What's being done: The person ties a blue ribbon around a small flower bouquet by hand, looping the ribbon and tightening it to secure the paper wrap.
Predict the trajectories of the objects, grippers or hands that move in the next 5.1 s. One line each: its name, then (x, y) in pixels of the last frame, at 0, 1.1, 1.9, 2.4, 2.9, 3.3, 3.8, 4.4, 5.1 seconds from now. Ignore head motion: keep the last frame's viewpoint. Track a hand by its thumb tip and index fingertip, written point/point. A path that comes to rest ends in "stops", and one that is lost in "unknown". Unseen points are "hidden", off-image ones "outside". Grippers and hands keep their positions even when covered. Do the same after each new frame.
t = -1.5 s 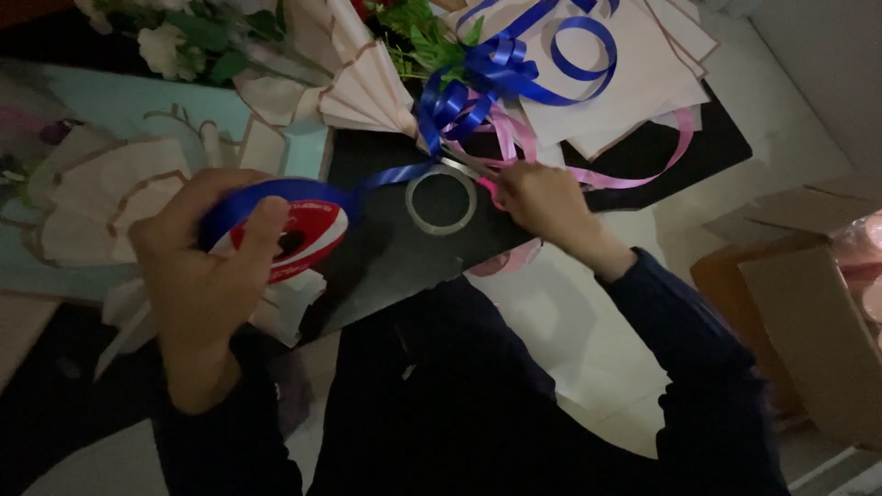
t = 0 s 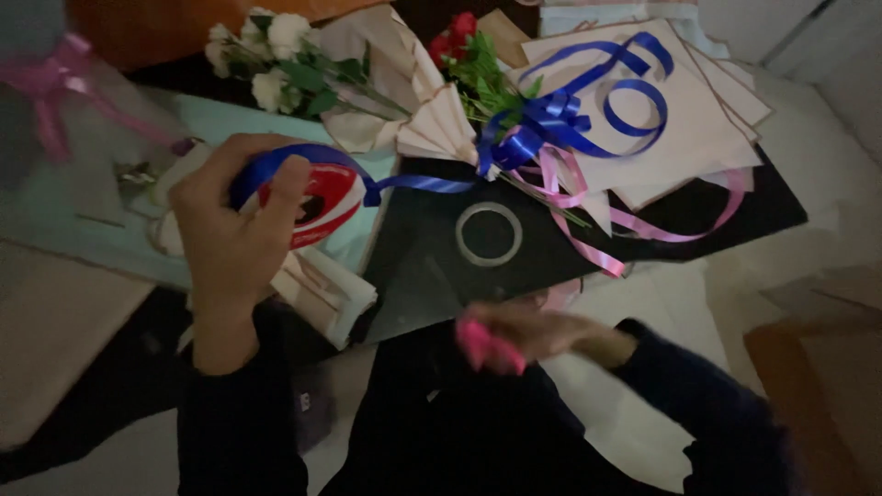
red and white spool of blue ribbon: (303, 197) (302, 253) (327, 244) (334, 248) (334, 249) (375, 218) (656, 179) (671, 191) (658, 161)
pink-handled scissors: (475, 331) (394, 277) (405, 270) (404, 270) (406, 262) (493, 219) (724, 175) (691, 168) (655, 162)
long blue satin ribbon strip: (579, 141) (579, 141) (579, 141) (579, 141) (579, 141) (579, 141) (579, 141) (579, 141) (576, 20)
left hand: (295, 164)/(295, 148) (324, 220)/(313, 209) (359, 229)/(343, 219) (380, 236)/(354, 219) (372, 239)/(354, 225) (370, 175)/(376, 174) (677, 121)/(653, 139) (646, 179)/(646, 158) (553, 27)/(552, 40)
right hand: (488, 359)/(461, 346) (427, 319)/(375, 293) (425, 308)/(389, 289) (422, 309)/(393, 292) (426, 307)/(395, 285) (502, 242)/(487, 196) (707, 197)/(736, 186) (687, 177)/(683, 170) (598, 37)/(597, 35)

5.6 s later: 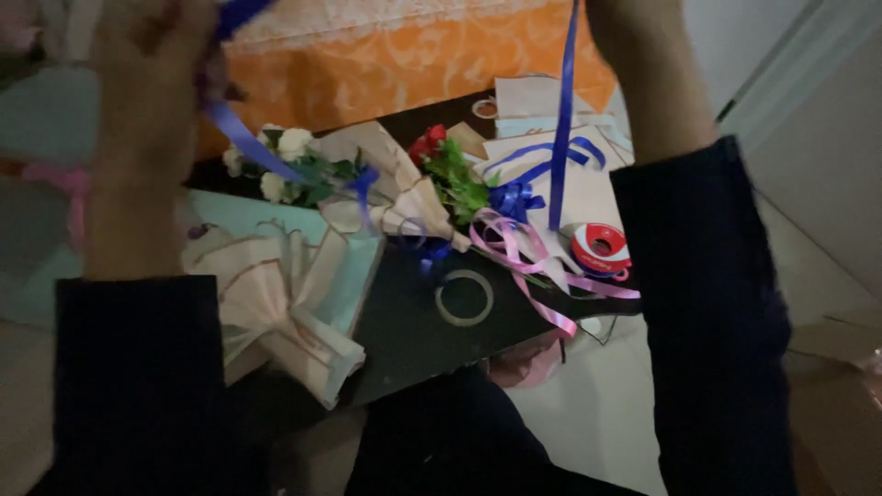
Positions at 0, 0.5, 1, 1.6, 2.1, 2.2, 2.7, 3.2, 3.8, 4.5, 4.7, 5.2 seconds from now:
long blue satin ribbon strip: (255, 7) (504, 75) (226, 219) (238, 355) (334, 281) (314, 302) (334, 331) (349, 335) (310, 353) (301, 321) stops
small bouquet in pleated cream paper: (273, 303) (273, 303) (273, 303) (273, 303) (273, 303) (273, 303) (273, 303) (276, 236) (263, 282) (267, 251) (266, 248) (255, 251)
left hand: outside/(224, 28) outside outside (192, 361)/(211, 384) (290, 372)/(263, 355) (295, 358)/(265, 337) (304, 355)/(314, 376) (323, 344)/(331, 353) (305, 302)/(314, 314) (296, 300)/(305, 306) (293, 299)/(307, 311) (272, 328)/(278, 324)

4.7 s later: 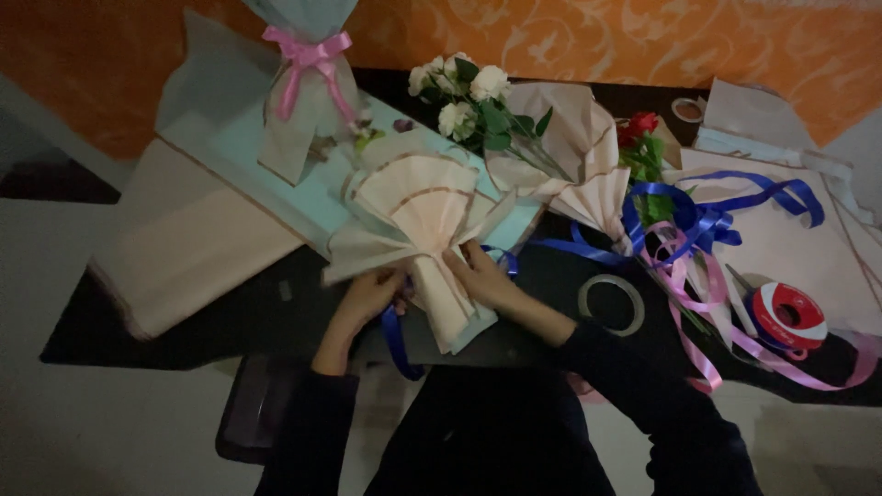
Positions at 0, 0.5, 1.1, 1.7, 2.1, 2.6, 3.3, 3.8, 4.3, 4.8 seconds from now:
long blue satin ribbon strip: (405, 292) (403, 292) (455, 271) (389, 281) (394, 280) (406, 278) (491, 251) (400, 284) (391, 279) (383, 244)
small bouquet in pleated cream paper: (425, 230) (413, 229) (413, 229) (413, 229) (413, 229) (406, 220) (411, 221) (401, 212) stops
left hand: (408, 269)/(412, 283) (382, 293)/(385, 287) (329, 279)/(330, 289) (291, 257)/(300, 278) (318, 294)/(321, 304) (404, 298)/(407, 287) (412, 292)/(405, 281) (359, 310)/(354, 308) (331, 252)/(339, 269) (368, 223)/(380, 236)
right hand: (441, 244)/(455, 235) (483, 266)/(485, 256) (501, 232)/(511, 248) (499, 231)/(502, 246) (482, 242)/(494, 235) (424, 280)/(448, 244) (436, 282)/(451, 251) (504, 249)/(506, 238) (504, 199)/(494, 205) (454, 198)/(430, 226)

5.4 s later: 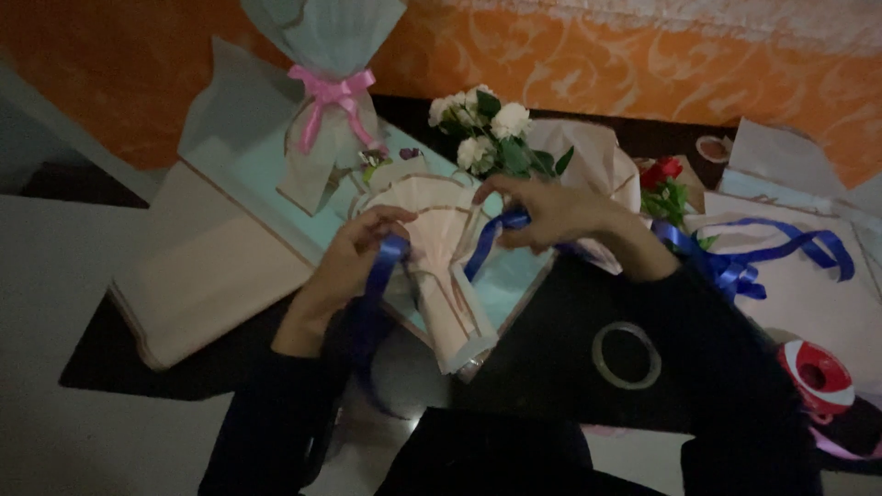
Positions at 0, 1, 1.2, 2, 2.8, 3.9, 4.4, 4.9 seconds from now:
long blue satin ribbon strip: (469, 269) (469, 175) (474, 175) (463, 182) (425, 185) (433, 192) (437, 185) (428, 186)
left hand: (394, 234)/(407, 218) (479, 135)/(477, 98) (494, 135)/(492, 114) (484, 125)/(482, 117) (445, 165)/(434, 162) (434, 146)/(408, 134) (416, 140)/(401, 141) (406, 142)/(396, 151)
right hand: (498, 235)/(480, 204) (478, 59)/(496, 77) (449, 43)/(463, 63) (506, 125)/(517, 93) (435, 133)/(437, 135) (438, 180)/(416, 131) (448, 202)/(414, 124) (434, 190)/(411, 132)

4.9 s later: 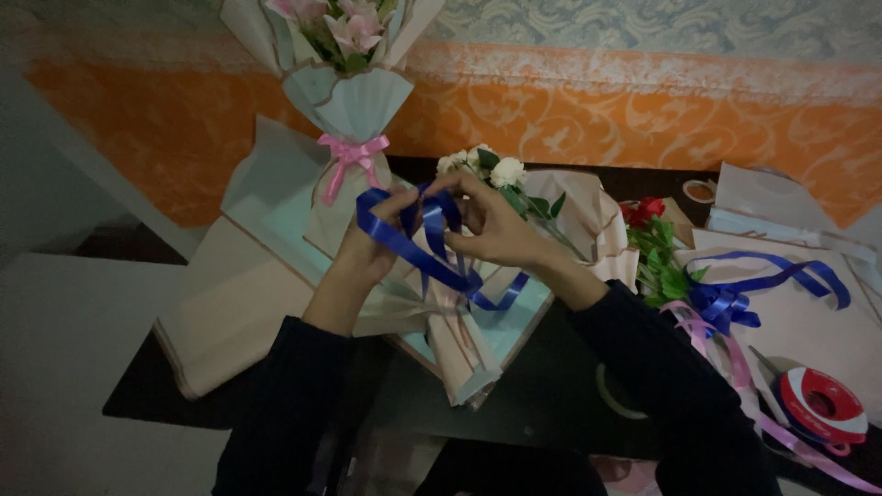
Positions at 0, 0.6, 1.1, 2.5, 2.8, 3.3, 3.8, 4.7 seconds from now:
long blue satin ribbon strip: (436, 227) (426, 209) (449, 277) (452, 332) (448, 338) (452, 350) (446, 339) (444, 336)
left hand: (418, 192)/(409, 200) (387, 200)/(396, 215) (307, 313)/(316, 317) (216, 393)/(248, 368) (403, 366)/(402, 353) (430, 372)/(421, 364) (412, 352)/(422, 327) (417, 342)/(415, 335)
right hand: (440, 229)/(420, 183) (492, 173)/(488, 176) (599, 196)/(589, 203) (657, 286)/(636, 282) (481, 348)/(494, 335) (475, 350)/(482, 353) (469, 346)/(471, 338) (472, 358)/(485, 350)

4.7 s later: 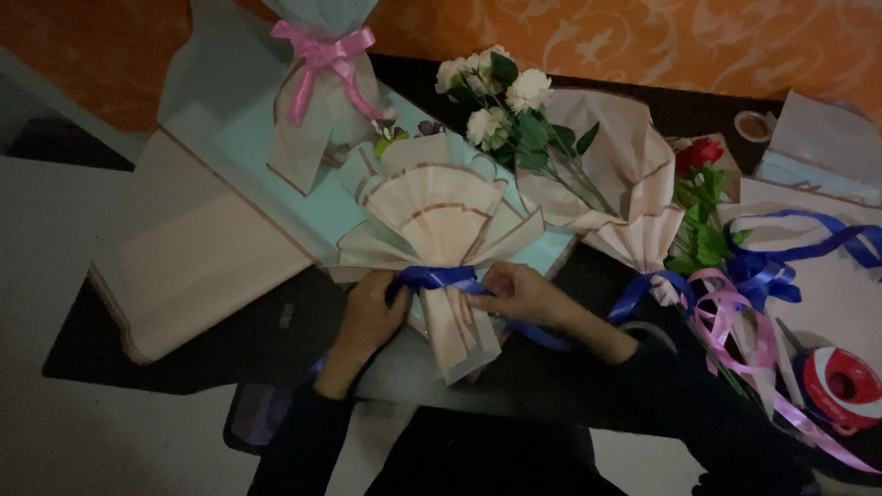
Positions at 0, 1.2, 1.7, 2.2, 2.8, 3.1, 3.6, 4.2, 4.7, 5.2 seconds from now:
long blue satin ribbon strip: (440, 277) (452, 291) (451, 282) (440, 274) (442, 263) (438, 273) (445, 265) (447, 248) (464, 251) (494, 282)
left hand: (408, 282)/(406, 274) (383, 315)/(385, 324) (420, 283)/(426, 297) (405, 264)/(410, 274) (428, 259)/(416, 260) (438, 278)/(422, 268) (421, 276)/(408, 271) (342, 236)/(343, 235) (225, 166)/(236, 182) (253, 110)/(275, 122)
right hand: (469, 304)/(483, 293) (518, 293)/(508, 290) (488, 292)/(488, 293) (481, 295)/(482, 304) (471, 286)/(476, 283) (450, 279)/(449, 257) (461, 282)/(460, 271) (508, 216)/(502, 208) (662, 97)/(656, 93) outside

